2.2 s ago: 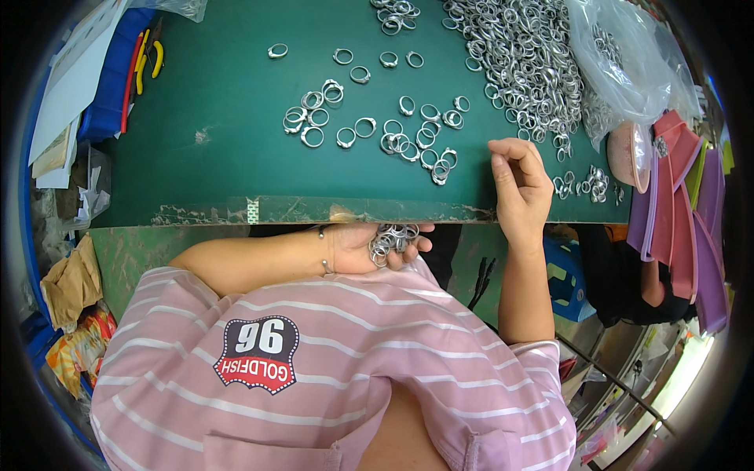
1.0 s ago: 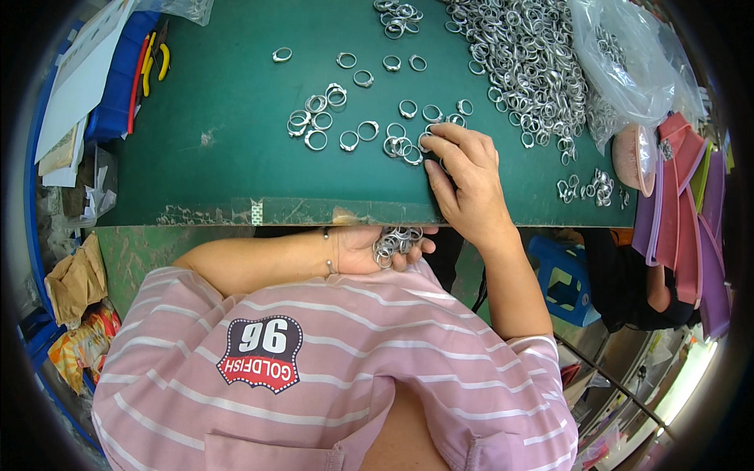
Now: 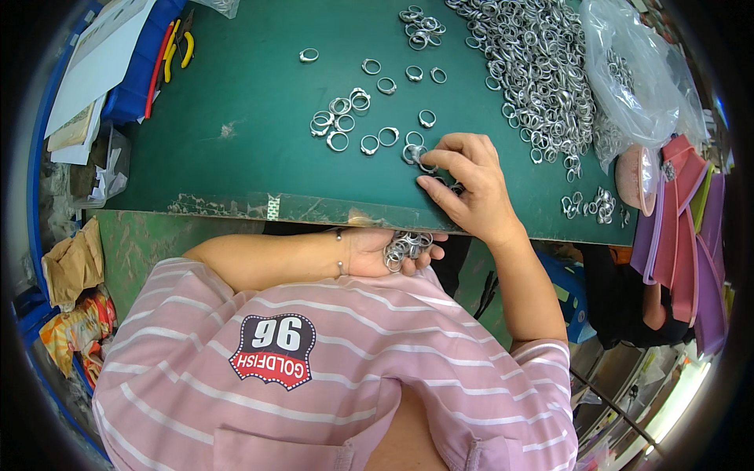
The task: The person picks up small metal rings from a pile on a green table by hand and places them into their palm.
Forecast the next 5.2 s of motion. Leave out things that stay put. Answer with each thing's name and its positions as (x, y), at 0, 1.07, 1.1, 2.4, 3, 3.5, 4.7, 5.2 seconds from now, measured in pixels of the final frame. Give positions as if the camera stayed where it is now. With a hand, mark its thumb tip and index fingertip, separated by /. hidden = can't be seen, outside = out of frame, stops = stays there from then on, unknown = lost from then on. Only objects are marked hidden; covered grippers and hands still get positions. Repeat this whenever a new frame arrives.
handful of silver rings: (406, 248) (408, 247) (408, 247) (639, 59) hidden hidden hidden hidden
bunch of silver rings: (443, 175) (372, 165) (371, 165) hidden hidden hidden hidden hidden
silver ring: hidden hidden hidden hidden hidden hidden (530, 117) (442, 114)
left hand: (420, 218)/(439, 239) (423, 210)/(444, 235) (423, 210)/(444, 235) (637, 31)/(656, 70) (582, 44)/(575, 45) outside unknown
right hand: (434, 177)/(433, 158) (352, 170)/(348, 147) (347, 171)/(343, 149) (641, 69)/(645, 74) (574, 48)/(578, 49) (487, 63)/(488, 50) (531, 119)/(538, 121) (448, 114)/(444, 101)

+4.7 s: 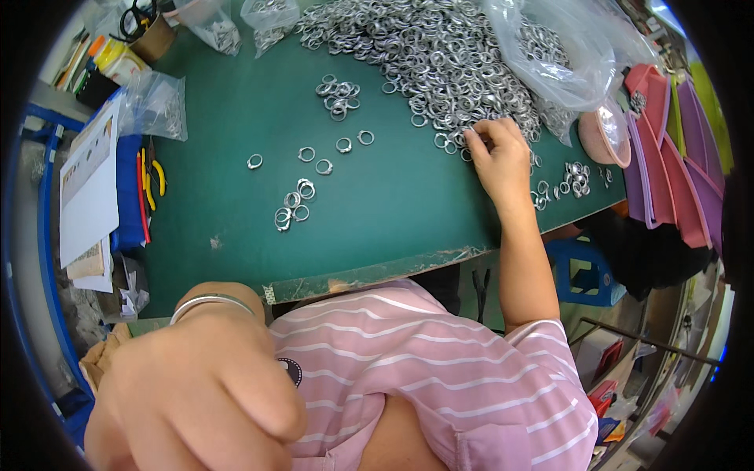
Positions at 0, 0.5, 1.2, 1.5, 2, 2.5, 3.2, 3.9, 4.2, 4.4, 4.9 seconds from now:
silver ring: (254, 161) (254, 161) (257, 155) (285, 163) (284, 158) (279, 157) hidden hidden hidden hidden hidden
silver ring: (306, 154) (306, 154) (306, 154) (306, 154) (306, 154) (306, 154) (314, 180) hidden hidden hidden hidden
silver ring: (344, 145) (344, 145) (344, 145) (344, 145) (361, 155) (363, 158) (334, 193) hidden hidden hidden hidden
silver ring: (366, 138) (366, 138) (366, 138) (358, 152) (364, 139) (366, 154) (332, 189) hidden hidden hidden hidden
silver ring: (468, 132) (381, 170) (374, 146) (366, 153) (378, 139) (367, 160) (346, 197) hidden hidden hidden hidden
small cluster of silver rings: (338, 95) (338, 95) (338, 95) (338, 95) (338, 95) (338, 95) (338, 95) (337, 91) (338, 126) (356, 139) (355, 142)
right hand: (469, 133)/(478, 132) (386, 168)/(378, 158) (380, 141)/(376, 132) (368, 152)/(364, 143) (378, 138)/(373, 131) (369, 155)/(365, 146) (351, 192)/(337, 180) (342, 100)/(333, 75) (339, 144)/(322, 124) (386, 124)/(382, 109) (377, 131)/(375, 121)

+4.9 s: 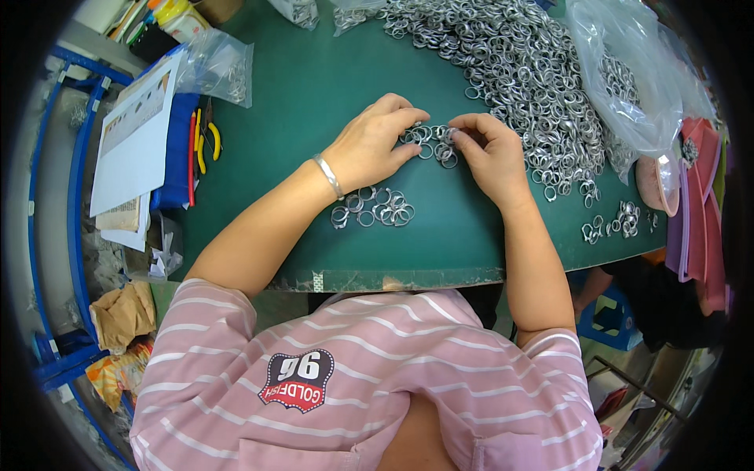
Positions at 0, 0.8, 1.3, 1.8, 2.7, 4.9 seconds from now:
small cluster of silver rings: (431, 142) (413, 187) (423, 190) stops
large clear plastic bag: (624, 73) (624, 73) (624, 73) (624, 73) (638, 73) (637, 64)
left hand: (414, 143)/(424, 121) (395, 192)/(397, 169) (426, 141)/(422, 135) (407, 156)/(409, 145) (427, 162)/(426, 151) (419, 160)/(420, 149)
right hand: (454, 135)/(453, 124) (434, 191)/(411, 173) (449, 154)/(432, 138) (431, 150)/(423, 143) (605, 75)/(611, 80) unknown

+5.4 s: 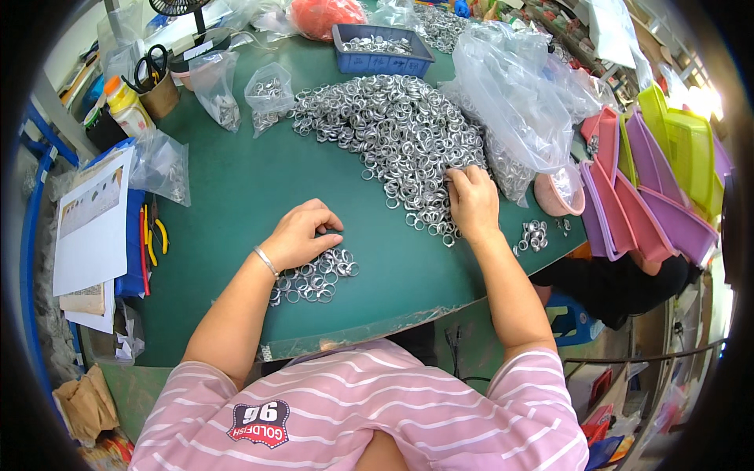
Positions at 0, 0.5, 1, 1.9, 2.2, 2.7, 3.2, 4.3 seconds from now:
large pile of silver rings: (401, 135) (401, 135) (401, 135) (401, 135) (407, 138) (405, 139) (400, 142) (386, 149)
silver ring: (449, 175) (447, 185) (452, 209) hidden hidden hidden hidden hidden
left hand: (338, 239)/(337, 231) (338, 239)/(337, 230) (331, 238)/(333, 228) (333, 241)/(334, 231) (356, 273)/(364, 261) (364, 286)/(366, 286) (366, 287)/(369, 283) (355, 235)/(360, 227)
right hand: (453, 184)/(451, 174) (452, 192)/(449, 174) (450, 223)/(464, 205) (498, 217)/(511, 198) (460, 185)/(492, 167) (450, 186)/(483, 169) (384, 194)/(420, 164) (397, 252)/(400, 240)

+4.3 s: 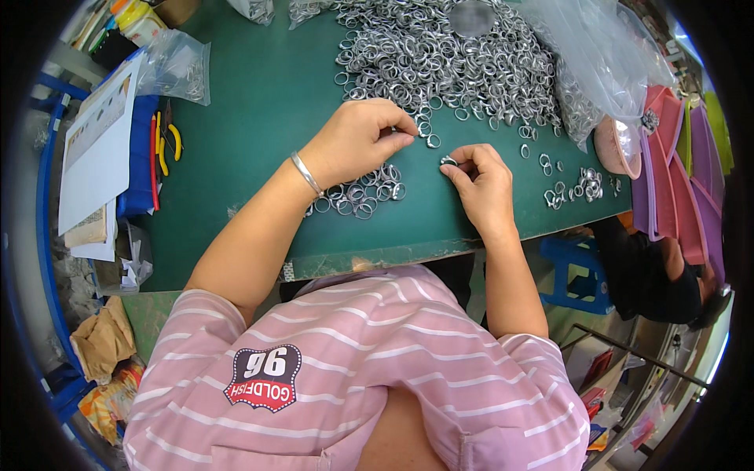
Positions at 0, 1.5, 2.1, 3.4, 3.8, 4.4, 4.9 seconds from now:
silver ring: (448, 161) (428, 167) (415, 162) hidden hidden hidden hidden
silver ring: (422, 130) (395, 156) (382, 153) hidden hidden hidden hidden
silver ring: hidden hidden hidden (426, 131) (440, 141) (416, 176) (416, 176)
left hand: (408, 139)/(414, 131) (395, 150)/(397, 145) (377, 145)/(382, 144) (405, 132)/(408, 117) (403, 125)/(403, 117) (377, 125)/(381, 128) (393, 138)/(394, 127)
right hand: (450, 166)/(456, 153) (429, 169)/(430, 154) (418, 165)/(428, 146) (431, 142)/(434, 131) (439, 146)/(437, 142) (425, 132)/(428, 121) (429, 133)/(433, 125)

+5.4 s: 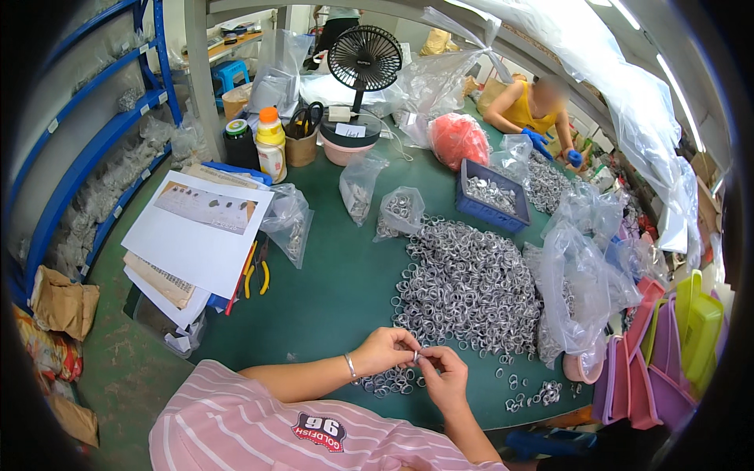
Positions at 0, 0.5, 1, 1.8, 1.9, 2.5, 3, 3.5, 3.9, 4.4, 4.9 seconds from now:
silver ring: (428, 353) (419, 358) (409, 362) (419, 354) (421, 354) (425, 354) (425, 357) (426, 360) (423, 360) (415, 367) hidden
left hand: (415, 355)/(417, 349) (415, 356)/(417, 351) (405, 353)/(409, 348) (413, 354)/(415, 346) (415, 354)/(418, 348) (421, 350)/(422, 345) (424, 348)/(427, 344) (415, 351)/(418, 346) (412, 354)/(415, 348) (408, 359)/(412, 355) (396, 358)/(400, 352)
right hand: (420, 358)/(422, 352) (419, 359)/(422, 354) (412, 359)/(413, 351) (416, 359)/(421, 351) (418, 360)/(422, 352) (420, 360)/(425, 346) (434, 358)/(438, 353) (426, 358)/(427, 351) (421, 358)/(424, 352) (417, 367)/(415, 358) (430, 359)/(431, 353)

